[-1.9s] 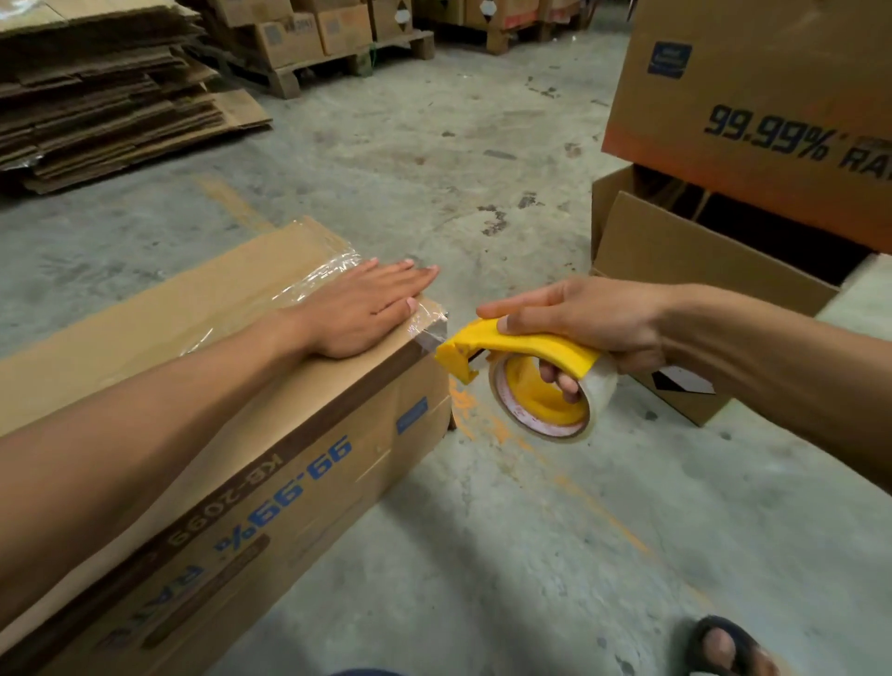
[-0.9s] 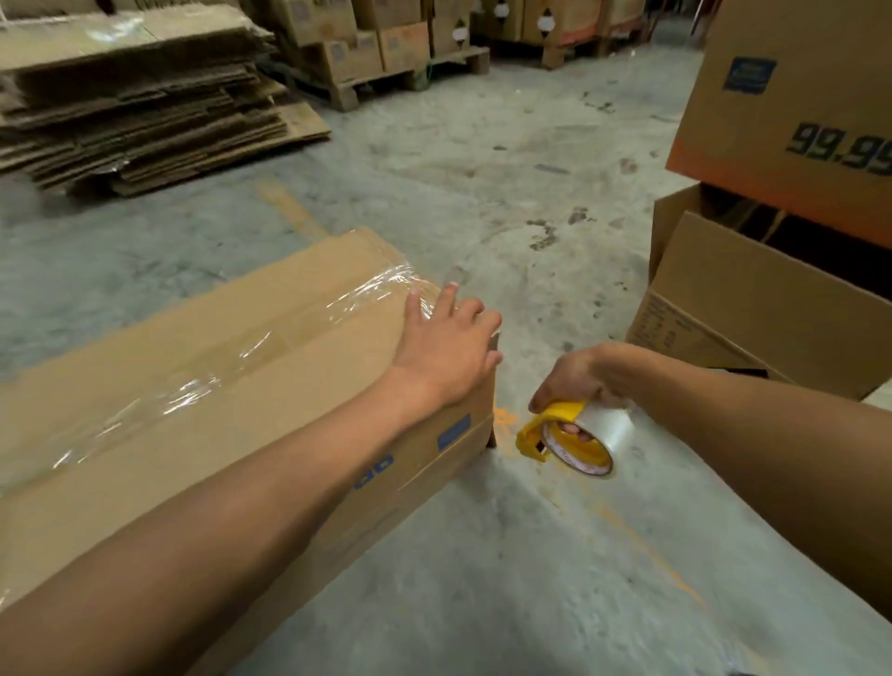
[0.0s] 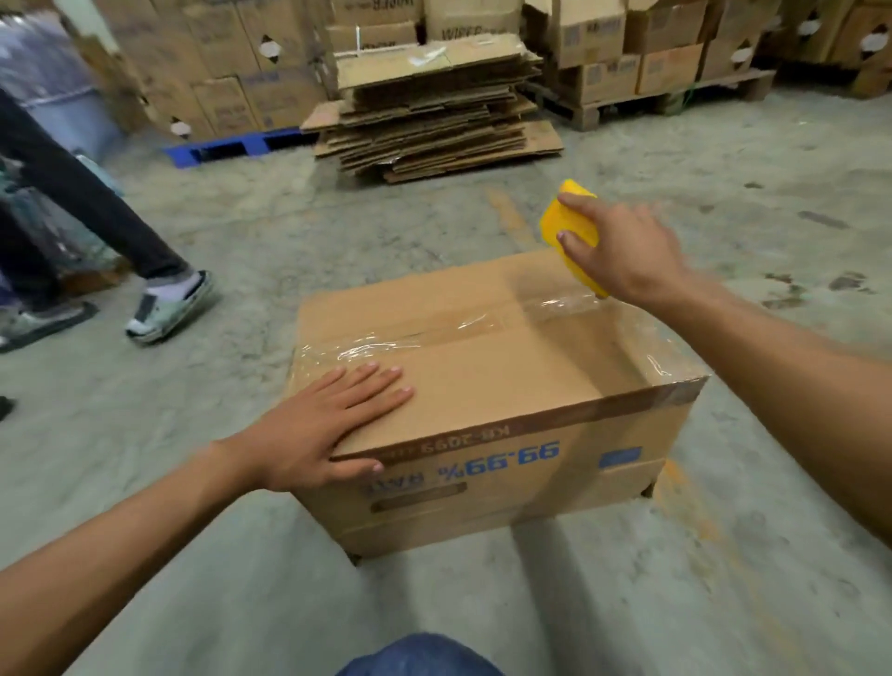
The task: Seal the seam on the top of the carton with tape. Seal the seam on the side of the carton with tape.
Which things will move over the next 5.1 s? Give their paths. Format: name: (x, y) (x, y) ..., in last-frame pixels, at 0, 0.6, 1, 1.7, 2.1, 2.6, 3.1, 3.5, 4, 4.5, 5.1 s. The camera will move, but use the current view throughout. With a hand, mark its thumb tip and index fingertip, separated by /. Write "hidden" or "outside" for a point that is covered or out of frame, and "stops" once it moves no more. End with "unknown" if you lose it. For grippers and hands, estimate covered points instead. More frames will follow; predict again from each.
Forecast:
brown cardboard carton: (488, 397) (580, 358) (610, 342) (591, 336) stops
yellow tape cutter with tape roll: (576, 237) (499, 274) (560, 262) (567, 274) (534, 330) (476, 329) (466, 325) (463, 322) (466, 324) stops
left hand: (385, 460)/(410, 382) (521, 416)/(529, 349) (551, 358)/(553, 340) (484, 285)/(487, 284) (397, 280)/(401, 285) (428, 253)/(431, 258) (421, 262)/(429, 267) (423, 272)/(427, 274) (391, 239)/(409, 253) (412, 241)/(444, 267) (412, 332)/(455, 282)
right hand: (562, 234)/(562, 192) (480, 238)/(464, 215) (562, 200)/(521, 197) (561, 213)/(512, 219) (508, 284)/(485, 270) (452, 287)/(456, 266) (442, 276)/(447, 258) (441, 275)/(447, 259) (440, 277)/(445, 258) (443, 278)/(444, 260) (441, 279)/(446, 265)

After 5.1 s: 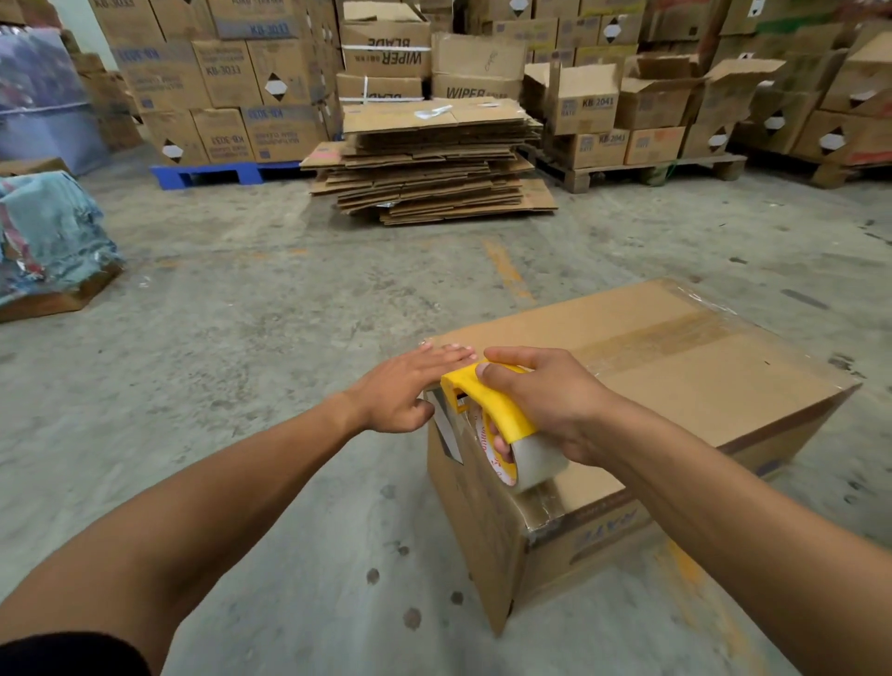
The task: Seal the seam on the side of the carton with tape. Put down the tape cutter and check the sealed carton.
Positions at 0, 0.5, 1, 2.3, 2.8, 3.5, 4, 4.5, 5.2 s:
brown cardboard carton: (627, 425) (627, 425) (627, 425) (627, 425) (627, 425) (627, 425) (627, 425) (660, 429) (625, 418)
yellow tape cutter with tape roll: (499, 422) (577, 539) (569, 545) (623, 615) (640, 652) outside outside outside outside
left hand: (420, 406)/(472, 353) (438, 396)/(472, 362) (523, 433)/(541, 399) (591, 485)/(622, 451) (591, 486)/(626, 451) (577, 518)/(605, 460) (580, 492)/(584, 458) (534, 475)/(493, 421) (515, 417)/(477, 382)
right hand: (473, 362)/(477, 344) (544, 475)/(537, 437) (546, 481)/(538, 445) (621, 566)/(602, 505) (635, 580)/(618, 577) (570, 671)/outside outside/(547, 666) outside (673, 345)/(657, 316)

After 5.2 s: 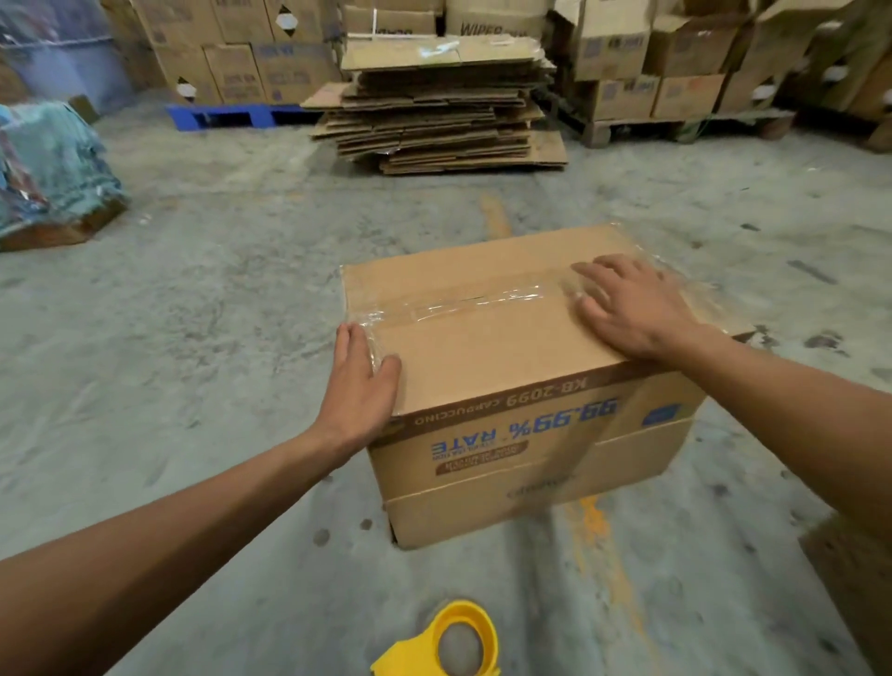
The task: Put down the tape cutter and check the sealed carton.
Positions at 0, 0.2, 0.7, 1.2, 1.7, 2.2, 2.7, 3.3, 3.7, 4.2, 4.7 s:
brown cardboard carton: (537, 369) (531, 370) (421, 409) (420, 400) (421, 395) (411, 433) (405, 436) (399, 413) (375, 296) (400, 358) (411, 358)
left hand: (391, 350)/(368, 316) (394, 349)/(377, 316) (255, 348)/(252, 309) (303, 288)/(276, 274) (318, 281)/(299, 263) (292, 297)/(274, 286) (288, 301)/(272, 280) (277, 279)/(275, 265) (220, 199)/(158, 131) (267, 339)/(260, 310) (292, 306)/(276, 312)
right hand: (577, 294)/(575, 265) (630, 284)/(657, 271) (556, 332)/(595, 319) (566, 305)/(580, 299) (558, 286)/(575, 276) (553, 313)/(587, 279) (557, 300)/(577, 281) (549, 283)/(557, 279) (577, 205)/(649, 135) (568, 319)/(587, 301) (562, 296)/(578, 299)

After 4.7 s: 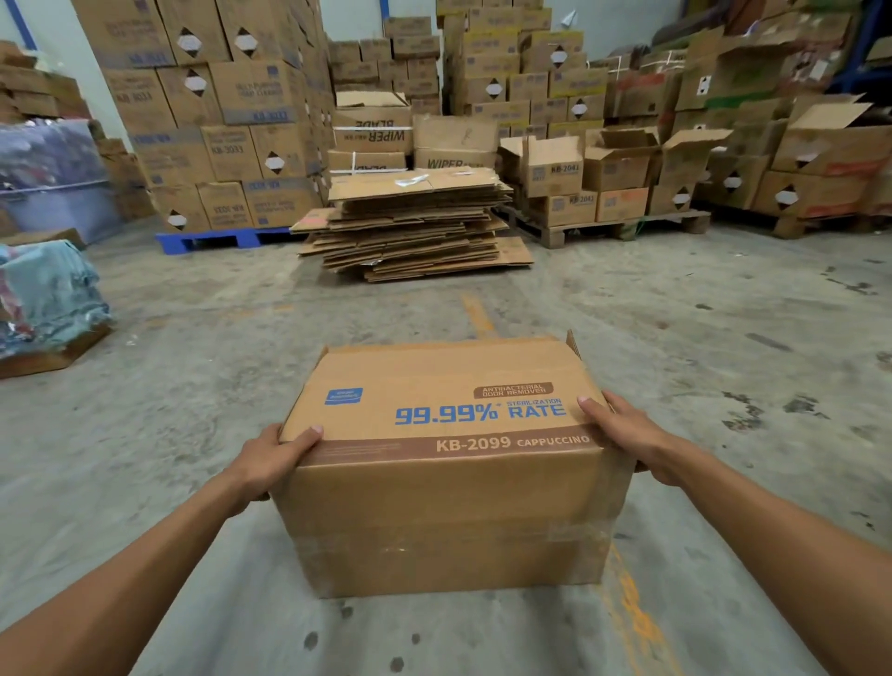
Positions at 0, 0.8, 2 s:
brown cardboard carton: (449, 464) (453, 464) (422, 457)
left hand: (318, 421)/(296, 427) (323, 442)/(306, 412) (325, 548)/(286, 533)
right hand: (578, 389)/(588, 389) (564, 415)/(568, 387) (552, 488)/(564, 459)

